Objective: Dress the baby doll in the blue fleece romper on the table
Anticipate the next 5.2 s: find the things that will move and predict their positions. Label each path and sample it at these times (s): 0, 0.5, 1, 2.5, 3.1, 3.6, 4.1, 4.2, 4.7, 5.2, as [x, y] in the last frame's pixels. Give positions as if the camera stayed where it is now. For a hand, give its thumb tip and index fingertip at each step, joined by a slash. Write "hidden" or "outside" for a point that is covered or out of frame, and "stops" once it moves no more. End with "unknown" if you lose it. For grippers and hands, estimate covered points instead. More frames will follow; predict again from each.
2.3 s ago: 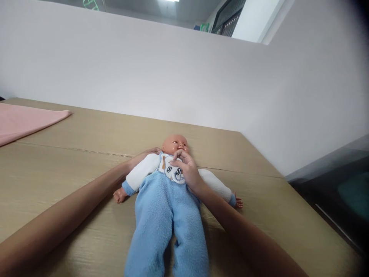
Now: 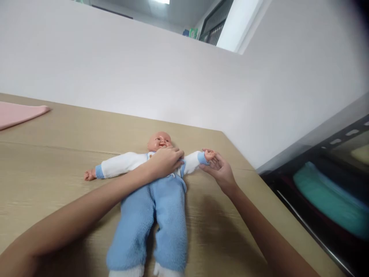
left hand: [183, 162]/[180, 162] [186, 166]/[185, 167] [183, 164]/[177, 162] [170, 157]/[173, 157] [167, 160]/[174, 157] [173, 158]/[174, 155] [135, 174]/[132, 177] [135, 174]/[131, 179] [133, 168]/[133, 170] [126, 171]/[130, 172]
right hand: [198, 164]/[203, 150] [179, 171]/[181, 158] [190, 169]/[186, 171] unknown

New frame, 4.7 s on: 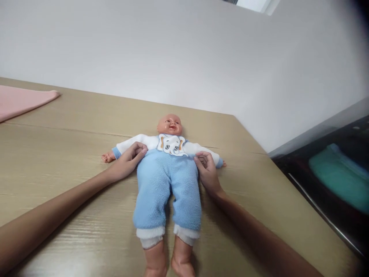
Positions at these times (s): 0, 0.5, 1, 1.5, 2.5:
left hand: [147, 149]/[146, 152] [140, 152]/[144, 153] [155, 182]/[157, 169] [143, 255]/[142, 217] [195, 162]/[199, 141]
right hand: [194, 157]/[196, 155] [195, 160]/[196, 157] [207, 156]/[207, 152] [213, 151]/[214, 150] [212, 158]/[217, 147]

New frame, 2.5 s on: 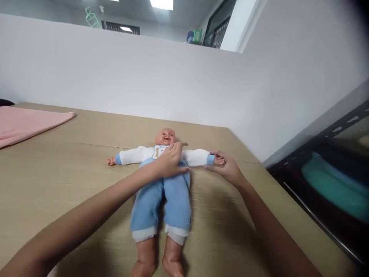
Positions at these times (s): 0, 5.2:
baby doll in blue fleece romper: [164, 172] [164, 183]
left hand: [187, 170]/[190, 151] [150, 158]/[153, 150]

